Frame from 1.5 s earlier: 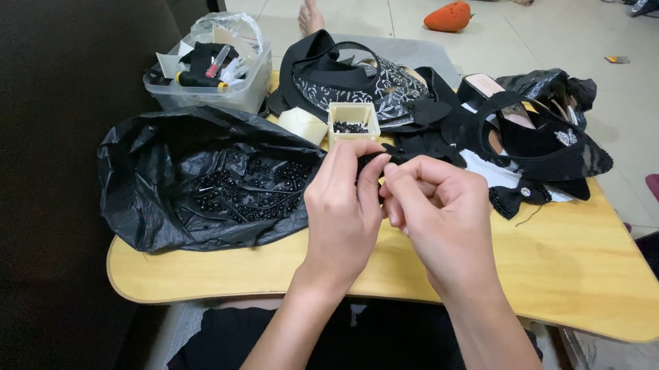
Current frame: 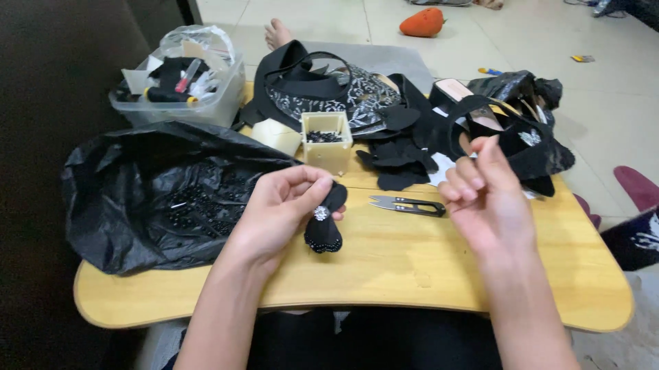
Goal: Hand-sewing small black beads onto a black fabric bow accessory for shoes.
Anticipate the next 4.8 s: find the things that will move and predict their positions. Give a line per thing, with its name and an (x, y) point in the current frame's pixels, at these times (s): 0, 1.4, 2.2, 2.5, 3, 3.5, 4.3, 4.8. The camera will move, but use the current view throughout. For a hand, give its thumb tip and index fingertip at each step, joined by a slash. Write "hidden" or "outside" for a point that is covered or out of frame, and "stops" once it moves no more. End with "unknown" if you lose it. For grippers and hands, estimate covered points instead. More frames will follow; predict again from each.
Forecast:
black beaded fabric bow: (323, 216) (341, 220) (322, 211) (321, 204) (328, 201) (328, 200) stops
sewing needle with black thread: (475, 154) (383, 207) (381, 203) (380, 203) (381, 207) (388, 203) stops
left hand: (328, 178)/(334, 181) (346, 188)/(349, 190) (335, 195)/(330, 193) (333, 183)/(331, 185) (343, 181)/(342, 177) (341, 177)/(340, 177) (339, 179)/(346, 175) (341, 177)/(347, 177)
right hand: (496, 135)/(476, 144) (378, 211)/(379, 213) (383, 206)/(383, 214) (384, 206)/(384, 214) (383, 210)/(384, 213) (387, 208)/(390, 210) (387, 210)/(392, 204) (387, 213)/(392, 209)

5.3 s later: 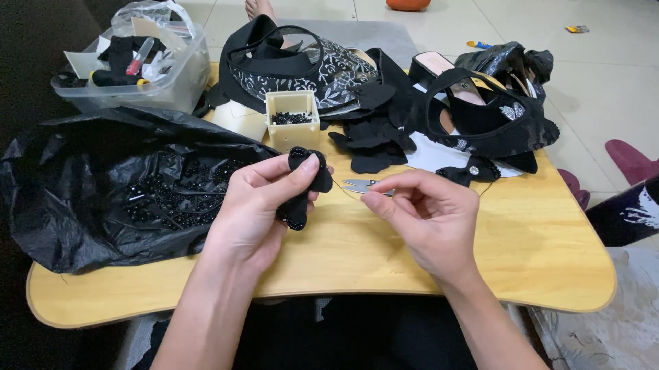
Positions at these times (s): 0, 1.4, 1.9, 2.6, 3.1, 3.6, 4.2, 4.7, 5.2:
black beaded fabric bow: (302, 189) (293, 186) (291, 186) (298, 187) (310, 199) (316, 203) (320, 209) (325, 208) (316, 199)
sewing needle with black thread: (379, 193) (412, 159) (409, 160) (399, 149) (353, 165) (354, 169) (353, 177) (353, 178) (340, 168)
left hand: (312, 164)/(320, 167) (303, 164)/(309, 161) (300, 166)/(305, 164) (311, 166)/(316, 168) (324, 179)/(331, 181) (330, 188)/(337, 186) (335, 192)/(340, 194) (339, 194)/(349, 190) (329, 182)/(337, 181)
right hand: (369, 200)/(373, 190) (425, 159)/(415, 155) (420, 160)/(409, 159) (409, 161)/(404, 157) (357, 170)/(356, 163) (358, 172)/(357, 165) (358, 176)/(361, 171) (354, 185)/(357, 180) (343, 179)/(344, 164)

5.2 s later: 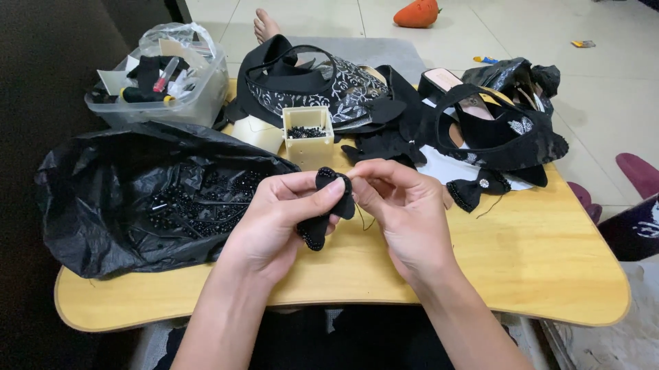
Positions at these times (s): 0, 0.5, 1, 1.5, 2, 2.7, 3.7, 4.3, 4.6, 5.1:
black beaded fabric bow: (325, 208) (324, 210) (328, 213) (328, 214) (321, 213) (322, 215) (294, 208) (286, 210) (284, 217) (281, 215)
sewing needle with black thread: (348, 178) (360, 177) (358, 183) (356, 185) (354, 185) (349, 197) (403, 170) (367, 187) (362, 189) (361, 189)
left hand: (337, 191)/(346, 190) (340, 193)/(348, 196) (342, 198)/(348, 198) (344, 199)/(351, 199) (337, 197)/(345, 195) (340, 208)/(341, 213) (302, 210)/(300, 198) (301, 212)/(296, 208) (308, 199)/(305, 207) (307, 196)/(308, 201)
right hand: (351, 188)/(352, 174) (361, 181)/(363, 178) (359, 186)/(361, 181) (357, 194)/(359, 183) (359, 195)/(356, 180) (352, 202)/(351, 197) (410, 167)/(399, 162) (371, 186)/(364, 186) (366, 191)/(358, 191) (364, 192)/(356, 189)

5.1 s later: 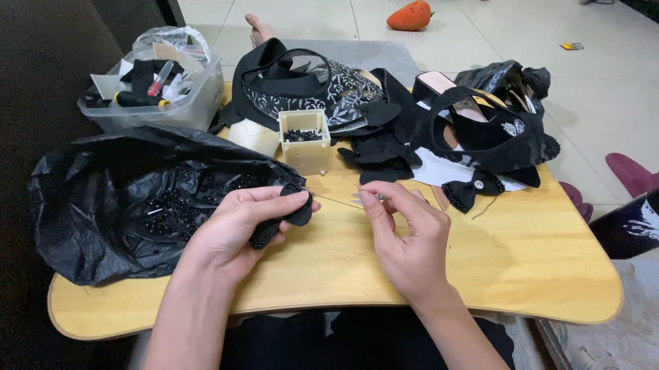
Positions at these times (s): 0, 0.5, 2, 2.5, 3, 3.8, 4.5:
black beaded fabric bow: (281, 215) (283, 210) (320, 231) (321, 234) (323, 236) (319, 229) (318, 210)
sewing needle with black thread: (360, 189) (359, 190) (355, 198) (354, 212) (354, 215) (346, 208) (342, 196)
left hand: (307, 196)/(308, 201) (304, 184)/(310, 189) (339, 218)/(341, 224) (341, 224)/(344, 220) (343, 225)/(347, 218) (339, 219)/(341, 209) (326, 194)/(323, 185)
right hand: (364, 191)/(356, 189) (365, 192)/(355, 190) (363, 192)/(359, 197) (360, 206)/(358, 209) (358, 207)/(359, 212) (357, 213)/(350, 207) (343, 209)/(348, 198)

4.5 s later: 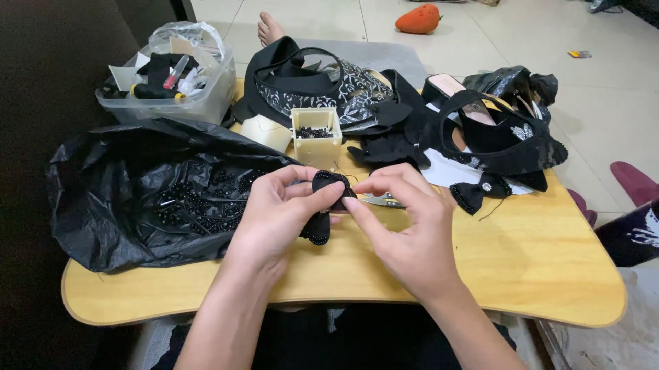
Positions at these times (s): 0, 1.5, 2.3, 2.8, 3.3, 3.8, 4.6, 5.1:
black beaded fabric bow: (325, 206) (295, 192) (325, 200) (325, 207) (347, 226) (326, 213) (319, 202) (302, 195)
sewing needle with black thread: (351, 192) (387, 190) (366, 194) (352, 196) (359, 197) (362, 193) (369, 179) (375, 179)
left hand: (334, 190)/(331, 181) (299, 159)/(294, 157) (339, 202)/(349, 183) (335, 188)/(331, 182) (349, 200)/(347, 194) (330, 182)/(329, 177) (333, 170)/(324, 164) (308, 160)/(300, 153)
right hand: (352, 205)/(358, 195) (386, 187)/(392, 198) (343, 189)/(334, 173) (356, 200)/(354, 204) (359, 202)/(357, 203) (366, 200)/(362, 199) (376, 187)/(372, 187) (382, 186)/(377, 185)

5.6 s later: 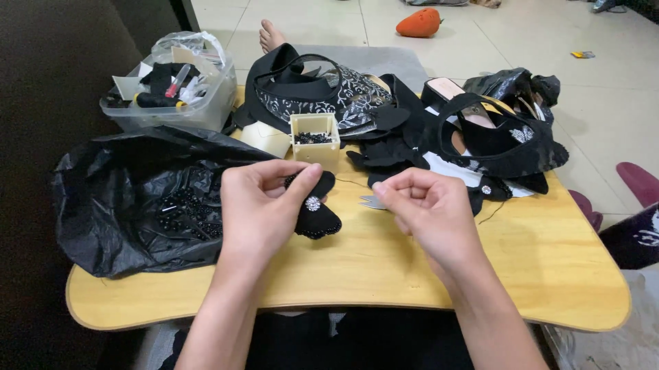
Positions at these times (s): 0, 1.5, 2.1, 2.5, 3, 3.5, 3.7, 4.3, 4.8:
black beaded fabric bow: (314, 205) (331, 217) (325, 213) (322, 214) (320, 218) (313, 215) (311, 214) (309, 213) (301, 207)
sewing needle with black thread: (375, 186) (422, 139) (411, 147) stops
left hand: (325, 171)/(315, 162) (337, 182)/(332, 176) (329, 180)/(323, 177) (326, 180)/(321, 177) (321, 184)/(331, 199) (320, 181)/(323, 190) (320, 179)/(321, 189) (314, 178)/(318, 187) (297, 168)/(306, 184)
right hand: (381, 194)/(376, 192) (426, 147)/(407, 160) (414, 154)/(394, 164) (413, 155)/(394, 164) (415, 153)/(399, 162) (419, 151)/(400, 161) (419, 152)/(401, 162) (413, 153)/(396, 166) (412, 157)/(394, 165)

